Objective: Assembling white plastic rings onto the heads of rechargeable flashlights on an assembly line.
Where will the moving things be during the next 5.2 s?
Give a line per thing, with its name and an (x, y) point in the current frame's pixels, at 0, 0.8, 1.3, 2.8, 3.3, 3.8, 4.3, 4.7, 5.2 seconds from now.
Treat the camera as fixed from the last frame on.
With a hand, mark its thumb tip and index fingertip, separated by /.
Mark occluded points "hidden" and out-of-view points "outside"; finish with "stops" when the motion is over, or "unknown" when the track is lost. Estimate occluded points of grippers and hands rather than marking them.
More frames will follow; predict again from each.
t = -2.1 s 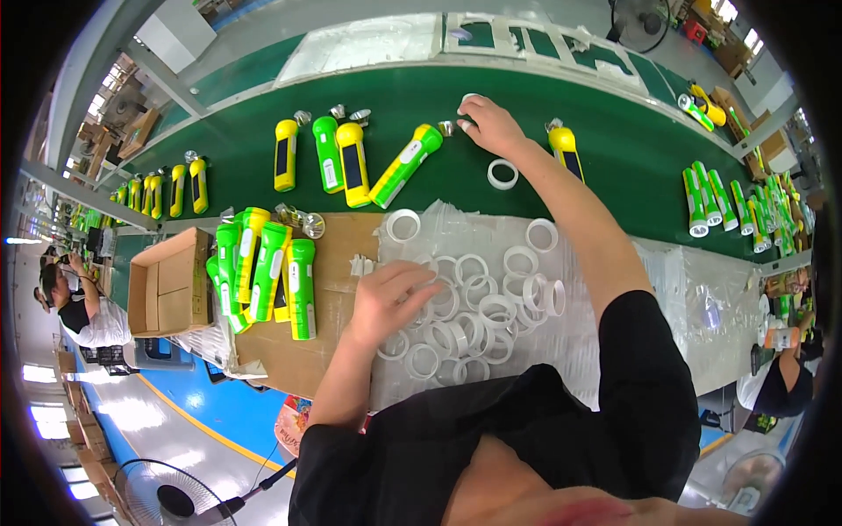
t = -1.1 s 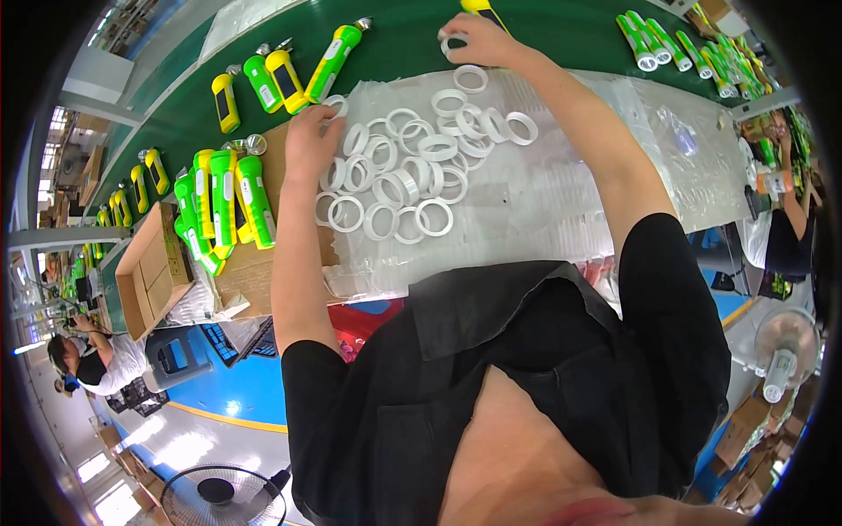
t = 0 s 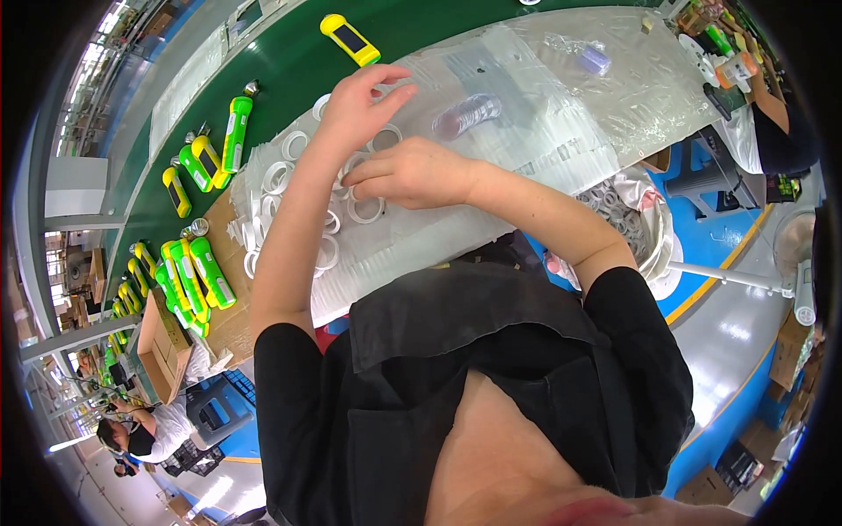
green and yellow flashlight: (350, 39) (350, 39) (372, 42) (440, 233) (478, 218) (486, 203) (441, 219) (420, 210) (370, 154)
white plastic ring: hidden (328, 114) (328, 114) (328, 114) (328, 114) (328, 114) (328, 114) (328, 114) (307, 104)
left hand: (411, 89)/(407, 72) (473, 143)/(459, 96) (411, 139)/(391, 110) (420, 188)/(430, 171) (436, 153)/(424, 117) (436, 143)/(421, 112) (398, 187)/(418, 155) (375, 175)/(397, 136) (325, 107)/(314, 80)
right hand: (383, 191)/(362, 192) (436, 57)/(431, 47) (341, 44)/(354, 21) (421, 171)/(404, 163) (464, 188)/(447, 165) (472, 164)/(453, 149) (406, 186)/(392, 172) (385, 168)/(371, 166) (343, 132)/(335, 114)

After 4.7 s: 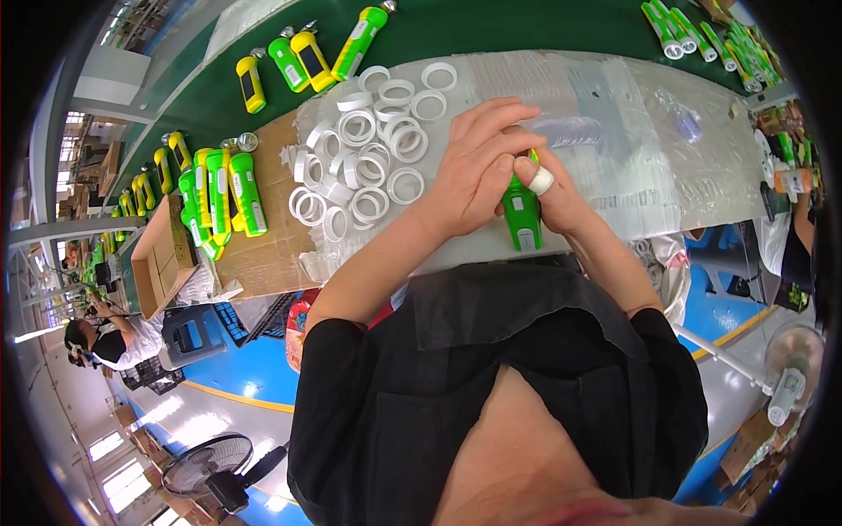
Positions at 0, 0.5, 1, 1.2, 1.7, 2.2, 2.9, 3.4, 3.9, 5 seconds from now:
green and yellow flashlight: (522, 205) (497, 131) (489, 134) (492, 134) (512, 136) (511, 141) (513, 142) (531, 128) (501, 41) (685, 49)
green and yellow flashlight: (359, 42) (359, 42) (359, 42) (359, 42) (359, 42) (359, 42) (359, 42) (359, 42) (359, 42) (515, 206)
white plastic ring: (439, 76) (430, 55) (469, 82) (477, 87) (528, 92) (526, 81) (531, 77) (560, 86) hidden (687, 59)
left hand: (510, 157)/(534, 129) (443, 66)/(440, 35) (483, 120)/(476, 88) (486, 125)/(483, 92) (533, 134)/(525, 94) (536, 122)/(523, 86) (538, 123)/(524, 89) (545, 158)/(520, 41) (492, 60)/(485, 24) (493, 90)/(509, 73)
right hand: (512, 153)/(488, 144) (485, 101)/(470, 78) (476, 103)/(462, 71) (494, 92)/(477, 54) (545, 116)/(521, 78) (524, 100)/(548, 67) (530, 93)/(544, 58) (550, 98)/(560, 68) (521, 10)/(516, 6) (511, 164)/(487, 150)

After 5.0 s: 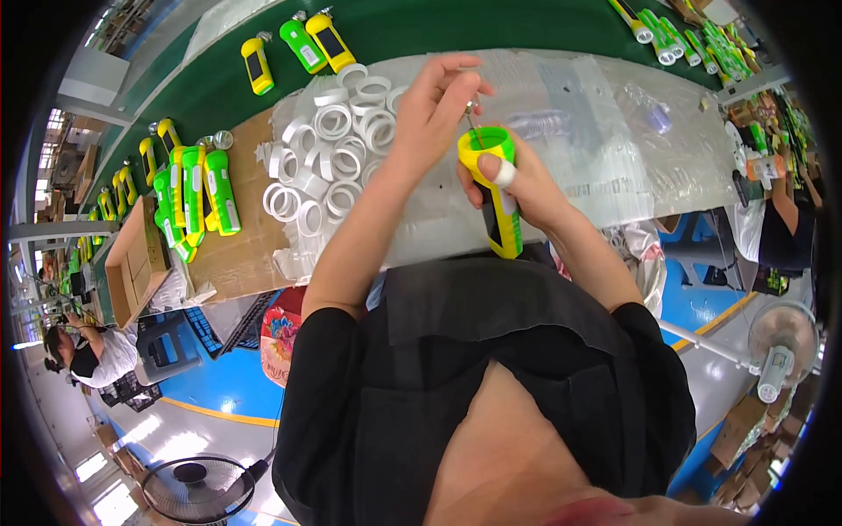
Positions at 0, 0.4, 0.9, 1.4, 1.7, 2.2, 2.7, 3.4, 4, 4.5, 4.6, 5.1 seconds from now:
green and yellow flashlight: (495, 192) (505, 217) (563, 203) (525, 202) (489, 200) (480, 132) (470, 134) (467, 131) (484, 140) (489, 139) stops
white plastic ring: (400, 100) (400, 100) (400, 100) (400, 100) (400, 100) (418, 89) (449, 72) (448, 82) (498, 84) (504, 97) (503, 102) (501, 83)
left hand: (471, 83)/(487, 68) (509, 178)/(524, 146) (517, 142)/(509, 108) (501, 156)/(518, 134) (474, 152)/(496, 132) (428, 111)/(445, 91) (460, 98)/(440, 84) (468, 134)/(461, 94) (507, 139)/(498, 93) (514, 134)/(500, 94) (514, 134)/(500, 96) (519, 120)/(493, 84)
right hand: (490, 150)/(465, 142) (496, 163)/(472, 145) (575, 151)/(549, 138) (515, 157)/(490, 145) (489, 142)/(466, 133) (483, 74)/(460, 65) (465, 94)/(447, 74) (487, 107)/(464, 82) (518, 109)/(501, 62) (522, 118)/(510, 85) (522, 120)/(511, 84) (494, 90)/(528, 65)

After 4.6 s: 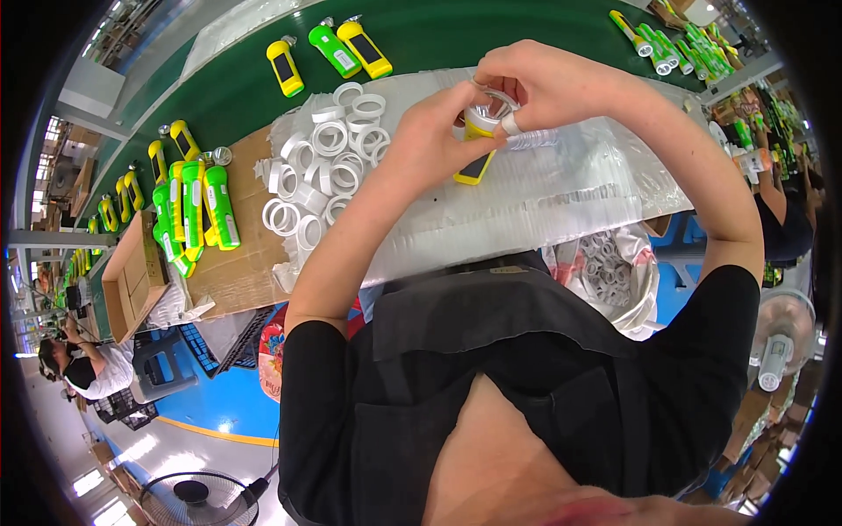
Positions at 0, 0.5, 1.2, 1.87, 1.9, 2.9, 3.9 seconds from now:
green and yellow flashlight: (478, 149) (478, 146) (481, 147) (511, 116) (510, 126) (569, 15) (569, 15)
green and yellow flashlight: (364, 49) (364, 49) (364, 49) (364, 49) (364, 49) (452, 50) (490, 212)
white plastic ring: (489, 109) (488, 89) (491, 94) (547, 90) (550, 100) (581, 31) (581, 31)
left hand: (501, 140)/(487, 104) (505, 126)/(479, 93) (511, 125)/(484, 93) (521, 169)/(502, 84) (522, 190)/(512, 117) (462, 109)/(469, 87) (486, 164)/(507, 141)
right hand: (508, 126)/(497, 92) (481, 99)/(512, 74) (490, 108)/(507, 78) (545, 101)/(525, 61) (549, 107)/(523, 65) (479, 33)/(474, 53) (478, 167)/(450, 162)

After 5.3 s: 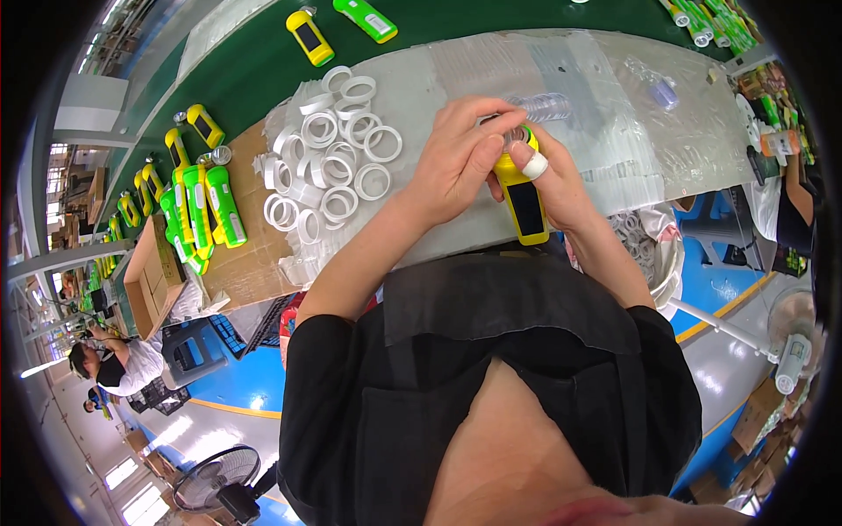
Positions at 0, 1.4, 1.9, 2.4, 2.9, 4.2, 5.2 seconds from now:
green and yellow flashlight: (522, 188) (451, 119) (455, 123) (476, 132) (477, 132) outside outside
green and yellow flashlight: (366, 17) (366, 17) (366, 17) (366, 17) (366, 17) outside (492, 206)
white plastic ring: (382, 143) (398, 66) (434, 74) (486, 81) (493, 62) outside outside
left hand: (500, 141)/(520, 117) (400, 89)/(383, 63) (444, 110)/(438, 80) (502, 116)/(479, 76) (507, 108)/(484, 74) (456, 42)/(446, 10) (470, 133)/(498, 135)
right hand: (512, 138)/(489, 134) (430, 86)/(419, 65) (449, 85)/(436, 45) (499, 100)/(488, 67) (477, 76)/(502, 52) outside (480, 141)/(454, 132)

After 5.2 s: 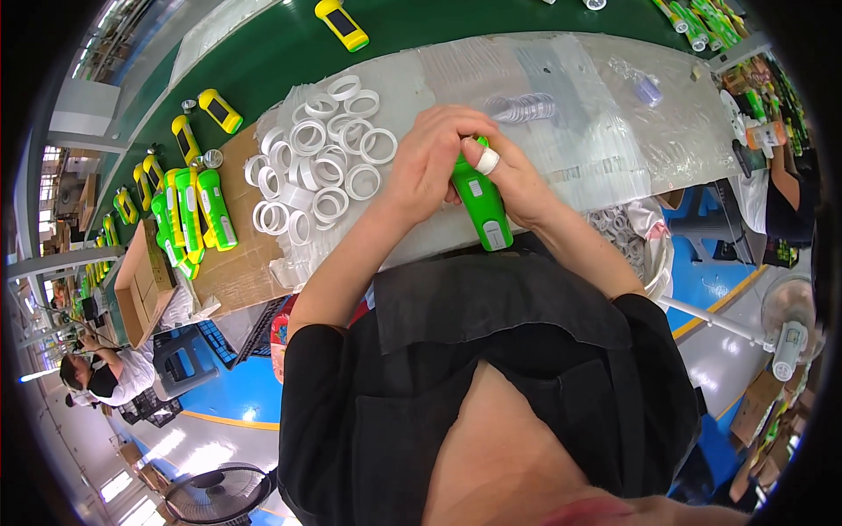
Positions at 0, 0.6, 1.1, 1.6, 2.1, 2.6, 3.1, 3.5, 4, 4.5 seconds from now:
green and yellow flashlight: (482, 197) (556, 175) (497, 181) (440, 161) (436, 100) (442, 110) (448, 135) (445, 143) (467, 123) (472, 119)
white plastic ring: (345, 88) (345, 88) (345, 88) (345, 88) (347, 85) (417, 60) (450, 67) (491, 81) (488, 65) (539, 88)
left hand: (459, 127)/(487, 131) (501, 121)/(493, 87) (472, 136)/(496, 113) (418, 116)/(442, 96) (358, 87)/(347, 60) (426, 88)/(418, 63) (472, 102)/(460, 72) (509, 106)/(492, 70) (503, 97)/(488, 65) (488, 200)/(494, 92)
right hand: (469, 136)/(444, 130) (564, 122)/(534, 113) (482, 132)/(462, 129) (428, 114)/(408, 113) (431, 67)/(413, 55) (430, 80)/(410, 57) (477, 65)/(464, 34) (493, 93)/(492, 58) (485, 96)/(486, 64) (537, 101)/(507, 49)

